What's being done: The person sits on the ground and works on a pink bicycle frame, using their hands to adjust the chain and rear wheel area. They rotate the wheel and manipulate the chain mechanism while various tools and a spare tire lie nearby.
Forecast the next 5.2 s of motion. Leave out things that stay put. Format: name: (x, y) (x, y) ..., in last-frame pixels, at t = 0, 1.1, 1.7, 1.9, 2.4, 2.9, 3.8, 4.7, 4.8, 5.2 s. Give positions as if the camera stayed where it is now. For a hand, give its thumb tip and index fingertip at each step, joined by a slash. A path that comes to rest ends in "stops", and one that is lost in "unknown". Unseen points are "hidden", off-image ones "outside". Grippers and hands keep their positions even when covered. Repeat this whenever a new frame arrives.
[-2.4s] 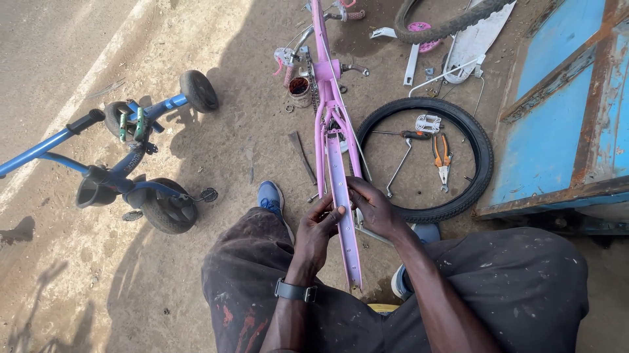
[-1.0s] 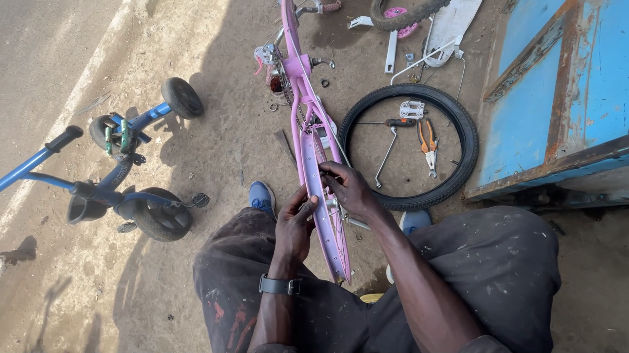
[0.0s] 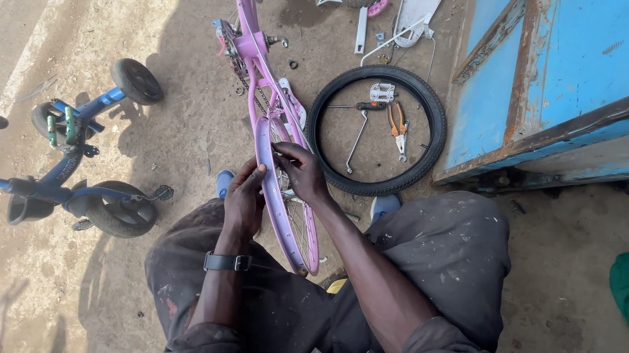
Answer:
pink rear wheel rim without tire: (286, 196) (290, 192) (282, 198) (278, 200) (283, 203) (276, 208) (271, 206) (274, 208) (275, 211) (272, 205)
left hand: (265, 168)/(266, 155) (262, 141)/(264, 139) (263, 164)/(262, 149) (262, 169)/(262, 147) (266, 180)/(259, 160) (268, 186)/(264, 167) (261, 188)/(247, 168) (260, 203)/(261, 170) (259, 208)/(251, 170) (264, 226)/(242, 183)
right hand: (274, 156)/(271, 144) (275, 134)/(269, 126) (277, 164)/(267, 149) (277, 162)/(269, 153) (270, 170)/(274, 161) (263, 183)/(258, 165) (265, 171)/(267, 172) (274, 181)/(277, 161) (274, 183)/(279, 166) (268, 192)/(284, 198)

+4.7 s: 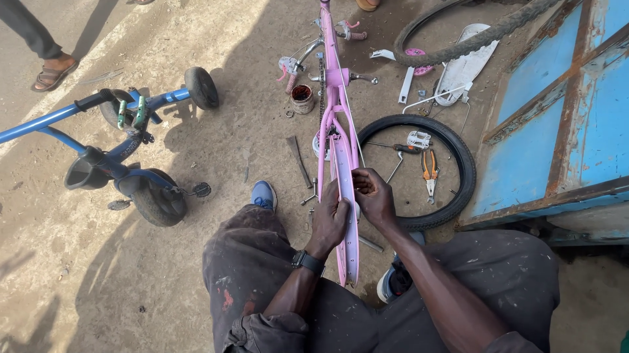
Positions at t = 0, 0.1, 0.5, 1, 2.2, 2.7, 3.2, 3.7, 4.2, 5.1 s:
pink rear wheel rim without tire: (346, 211) (346, 214) (346, 207) (345, 204) (348, 204) (349, 215) (347, 216) (347, 217) (343, 210) (341, 198)
left hand: (345, 201)/(347, 174) (345, 205)/(340, 173) (345, 222)/(330, 182) (345, 212)/(349, 199) (348, 216)/(340, 183) (349, 195)/(345, 176) (346, 191)/(347, 191) (345, 193)/(344, 190) (342, 189)/(341, 190) (342, 184)/(341, 187)
right hand: (344, 190)/(350, 173) (343, 191)/(350, 178) (338, 198)/(351, 205) (338, 212)/(340, 214) (351, 222)/(347, 214) (355, 207)/(345, 208) (356, 204)/(357, 200) (348, 191)/(348, 189) (349, 192)/(345, 189) (349, 190)/(346, 182)

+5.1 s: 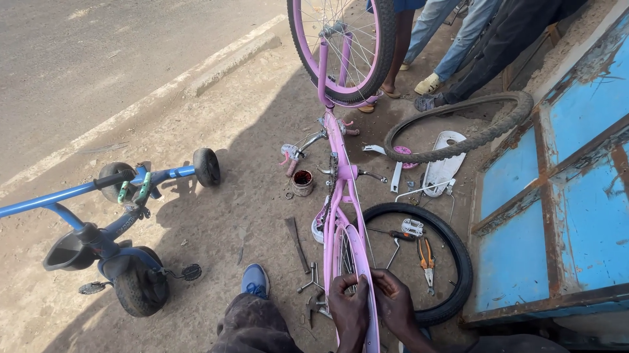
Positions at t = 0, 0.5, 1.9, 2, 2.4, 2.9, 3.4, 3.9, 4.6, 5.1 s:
pink rear wheel rim without tire: (361, 292) (368, 306) (375, 301) (375, 301) (377, 308) (373, 311) (372, 309) (371, 307) (369, 308) (367, 311)
left hand: (362, 279)/(361, 281) (369, 288)/(363, 282) (364, 242)/(358, 247) (364, 242)/(358, 246) (362, 258)/(363, 267) (364, 266)/(368, 279) (369, 280)/(362, 269) (367, 281)/(347, 271) (362, 282)/(342, 275) (338, 286)/(333, 277)
right hand: (367, 283)/(364, 275) (371, 279)/(366, 270) (368, 247)/(363, 239) (369, 248)/(364, 239) (372, 258)/(372, 254) (377, 278)/(377, 273) (361, 281)/(369, 278) (365, 285)/(358, 274) (361, 270)/(373, 274) (362, 302)/(374, 302)

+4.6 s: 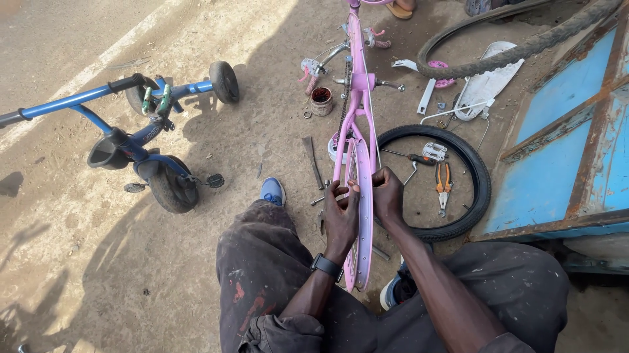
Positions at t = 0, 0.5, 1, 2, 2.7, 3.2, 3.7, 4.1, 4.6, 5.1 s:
pink rear wheel rim without tire: (360, 213) (358, 216) (357, 214) (361, 221) (364, 209) (362, 204) (366, 197) stops
left hand: (352, 187)/(336, 182) (328, 189)/(325, 182) (319, 185)/(320, 180) (362, 209)/(356, 198) (362, 211)/(371, 207) (364, 217)/(370, 211) (365, 216)/(369, 197) (364, 216)/(368, 203) (365, 212)/(362, 203) (364, 210)/(363, 210)
right hand: (357, 180)/(369, 183) (354, 207)/(366, 208) (356, 151)/(358, 153) (361, 205)/(368, 210) (370, 214)/(359, 189) (362, 221)/(368, 201) (369, 222)/(367, 216) (370, 225)/(373, 222) (368, 199)/(366, 197) (365, 209)/(359, 200)

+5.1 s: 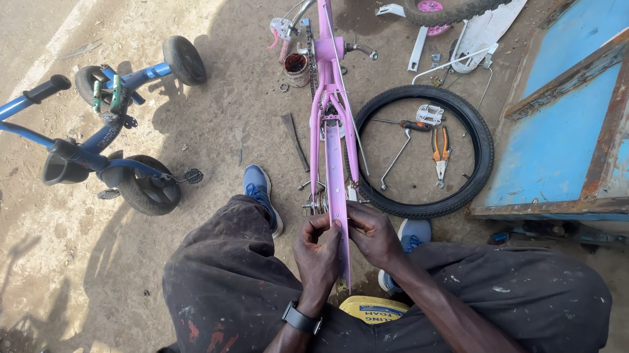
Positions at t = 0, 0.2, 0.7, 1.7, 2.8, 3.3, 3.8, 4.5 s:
pink rear wheel rim without tire: (338, 206) (338, 207) (337, 212) (338, 217) hidden (338, 226) (346, 204) (342, 226)
right hand: (335, 223)/(329, 211) (336, 221)/(331, 206) (336, 220)/(326, 215) (338, 207)/(336, 194) unknown

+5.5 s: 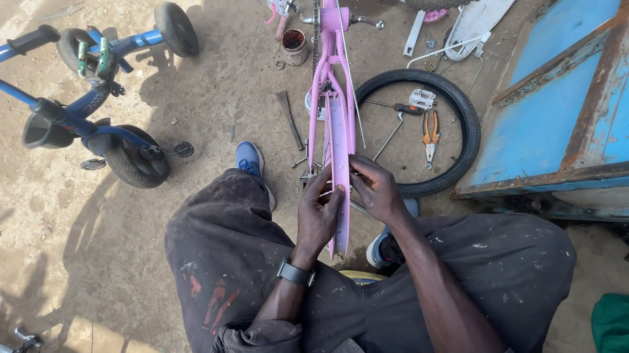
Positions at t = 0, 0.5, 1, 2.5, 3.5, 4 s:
left hand: (339, 188)/(330, 162) (340, 184)/(329, 157) (343, 161)/(335, 147) (333, 154)/(325, 140) (336, 160)/(335, 150) (336, 160)/(331, 144)
right hand: (347, 172)/(340, 153) (342, 167)/(335, 155) (350, 151)/(346, 138) (342, 145)/(332, 138) (341, 151)/(334, 139) (338, 152)/(331, 144)

